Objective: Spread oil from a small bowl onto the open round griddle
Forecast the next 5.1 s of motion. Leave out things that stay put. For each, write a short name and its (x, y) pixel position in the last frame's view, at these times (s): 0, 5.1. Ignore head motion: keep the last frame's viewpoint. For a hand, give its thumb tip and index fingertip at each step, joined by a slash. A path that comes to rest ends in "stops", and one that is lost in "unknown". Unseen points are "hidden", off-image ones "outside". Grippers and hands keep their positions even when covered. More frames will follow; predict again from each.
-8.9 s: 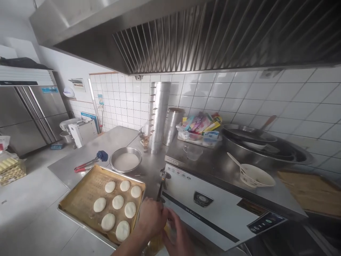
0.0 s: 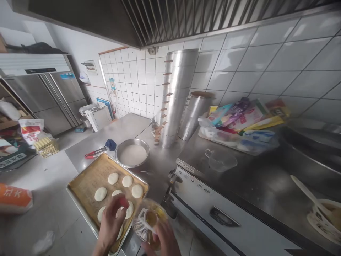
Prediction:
small white bowl: (328, 221) outside

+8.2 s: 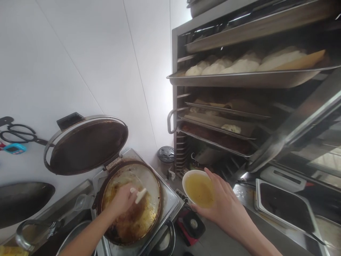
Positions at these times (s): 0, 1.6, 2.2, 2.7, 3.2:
small white bowl: (199, 188) (175, 189) (145, 188) (167, 185) (183, 188)
cream pastry brush: (139, 195) (119, 180) (124, 181) (122, 178) hidden
left hand: (134, 188)/(135, 192) (111, 177)/(112, 177) (113, 173)/(115, 174) (117, 171)/(120, 175) unknown
right hand: (195, 199)/(205, 169) (178, 204)/(178, 171) (145, 206)/(146, 169) (169, 200)/(170, 167) (186, 203)/(185, 171)

